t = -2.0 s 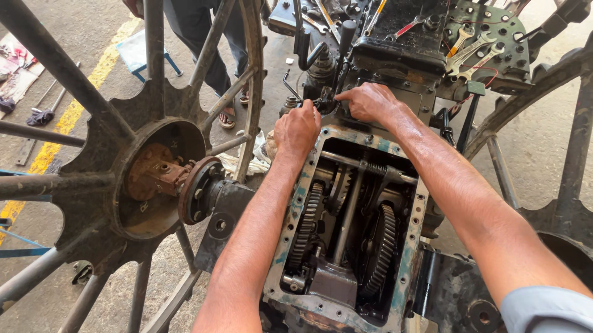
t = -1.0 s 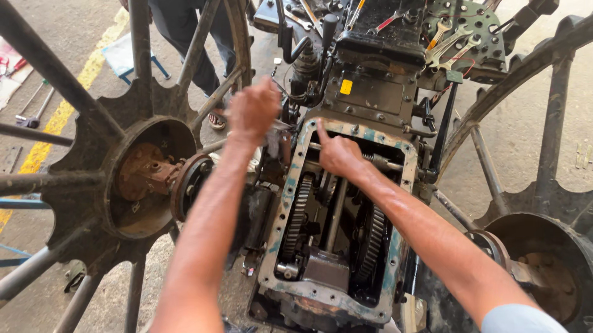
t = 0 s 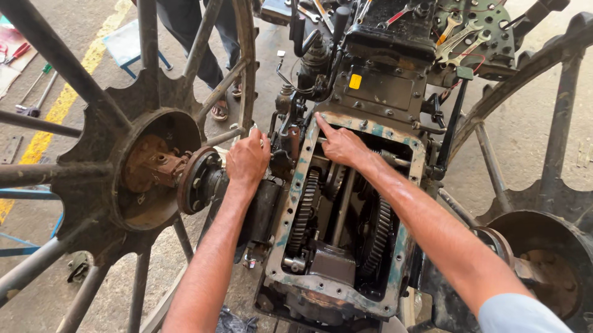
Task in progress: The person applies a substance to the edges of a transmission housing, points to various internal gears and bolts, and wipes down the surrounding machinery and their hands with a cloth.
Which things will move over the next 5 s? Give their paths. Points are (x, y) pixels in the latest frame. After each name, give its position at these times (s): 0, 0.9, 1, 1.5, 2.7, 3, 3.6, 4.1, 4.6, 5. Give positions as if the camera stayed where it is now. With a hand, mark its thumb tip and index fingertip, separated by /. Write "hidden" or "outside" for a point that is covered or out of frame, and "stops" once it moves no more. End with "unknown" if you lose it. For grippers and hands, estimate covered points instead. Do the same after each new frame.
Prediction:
beige rag: (258, 137) (247, 134) (247, 134) (245, 135) (244, 137) (244, 136) (252, 134) hidden hidden hidden
right hand: (328, 143)/(322, 113) (329, 148)/(314, 128) (327, 158)/(312, 132) (333, 161)/(313, 139) (322, 154)/(317, 150) (322, 170)/(309, 158) (333, 180)/(312, 152) (365, 149)/(362, 115) (403, 164)/(393, 130) (428, 176)/(427, 141)

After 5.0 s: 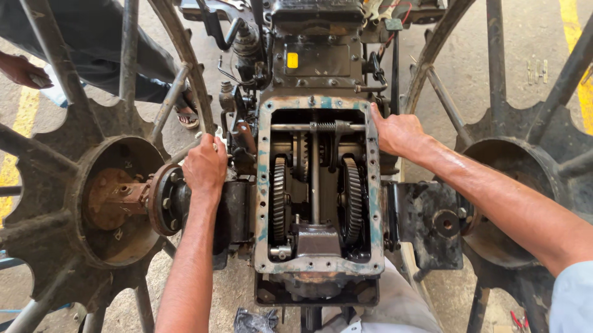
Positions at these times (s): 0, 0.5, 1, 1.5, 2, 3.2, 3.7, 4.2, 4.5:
beige rag: hidden hidden hidden hidden hidden hidden (129, 278) outside outside
grey-white checked rag: hidden hidden hidden hidden hidden hidden (153, 250) outside outside
left hand: (218, 137)/(213, 145) (216, 137)/(213, 146) (218, 137)/(213, 147) (216, 137)/(213, 147) (218, 137)/(213, 146) (210, 133)/(207, 136) (110, 315)/(128, 306) outside outside
right hand: (384, 134)/(374, 101) (388, 193)/(388, 174) (396, 128)/(384, 115) (384, 124)/(379, 110) (376, 120)/(371, 121) (412, 212)/(390, 198) (407, 255)/(381, 252) (379, 240)/(356, 243) (372, 220)/(349, 220)

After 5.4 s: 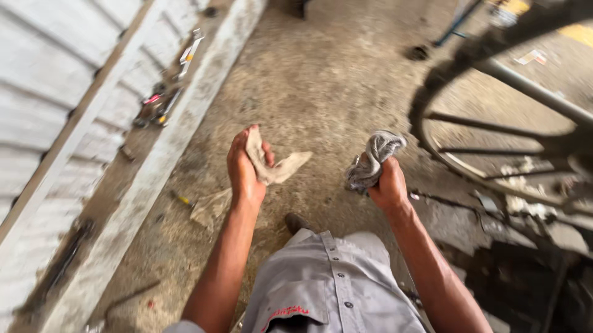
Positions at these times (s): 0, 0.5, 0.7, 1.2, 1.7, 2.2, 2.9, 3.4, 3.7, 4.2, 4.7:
beige rag: (271, 166) (263, 87) (247, 87) (206, 130) (183, 153) (183, 153) (183, 153) (183, 153) (183, 153) hidden hidden
grey-white checked rag: (372, 160) (275, 83) (272, 117) (210, 145) (178, 162) (178, 162) (178, 162) (178, 162) (178, 162) hidden hidden
small red and white sealant tube: (152, 99) (152, 99) (152, 99) (152, 99) (157, 106) (144, 96) (183, 31) outside outside (302, 46) (383, 124)
left hand: (248, 133)/(260, 126) (217, 68)/(218, 63) (185, 43)/(187, 46) (122, 112)/(128, 112) (146, 140)/(138, 143) (146, 114)/(160, 115) (172, 14)/(192, 16) outside outside (285, 54)/(299, 65) (362, 132)/(343, 143)
right hand: (381, 155)/(370, 149) (259, 94)/(249, 85) (237, 70)/(230, 78) (174, 93)/(176, 101) (157, 102)/(162, 99) (151, 94)/(154, 98) (203, 42)/(196, 36) (189, 12)/(188, 19) (192, 5)/(194, 7) (293, 59)/(289, 61) (371, 124)/(375, 117)

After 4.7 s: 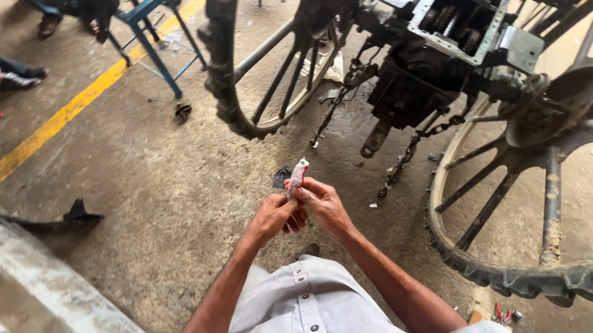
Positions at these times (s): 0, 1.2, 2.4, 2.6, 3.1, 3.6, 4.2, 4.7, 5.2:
small red and white sealant tube: (297, 178) (396, 53) outside outside outside outside outside outside outside
left hand: (297, 197)/(301, 217) (389, 89)/(377, 100) outside outside outside stops
right hand: (298, 190)/(289, 183) (393, 62)/(386, 64) (431, 10)/(432, 14) (435, 9)/(435, 16) outside outside outside outside outside

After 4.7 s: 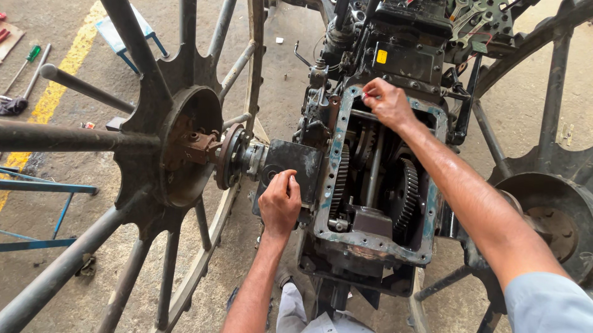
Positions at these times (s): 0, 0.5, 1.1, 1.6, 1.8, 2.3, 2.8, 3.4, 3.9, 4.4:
small red and white sealant tube: (364, 95) (377, 83) (371, 91) (398, 89) (411, 89) (451, 87) (430, 260) (376, 252) (374, 248) outside
right hand: (365, 99)/(366, 97) (376, 86)/(377, 83) (372, 93)/(368, 93) (375, 96)/(367, 94) (376, 95)/(370, 94) (445, 82)/(448, 78) (426, 256)/(422, 250) (377, 247)/(374, 245) (378, 246)/(374, 243) (415, 328)/(416, 330)

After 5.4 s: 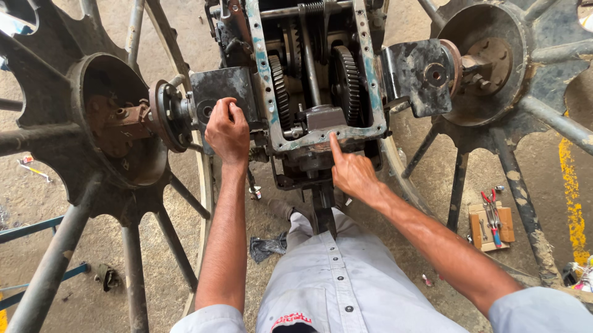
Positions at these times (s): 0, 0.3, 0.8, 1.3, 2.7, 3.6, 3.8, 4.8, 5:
right hand: (340, 167)/(339, 131) (338, 167)/(339, 131) (304, 153)/(284, 127) (308, 127)/(269, 122) (302, 81)/(274, 67) (288, 55)/(261, 44) (283, 67)/(264, 62) (283, 17)/outside (284, 18)/outside

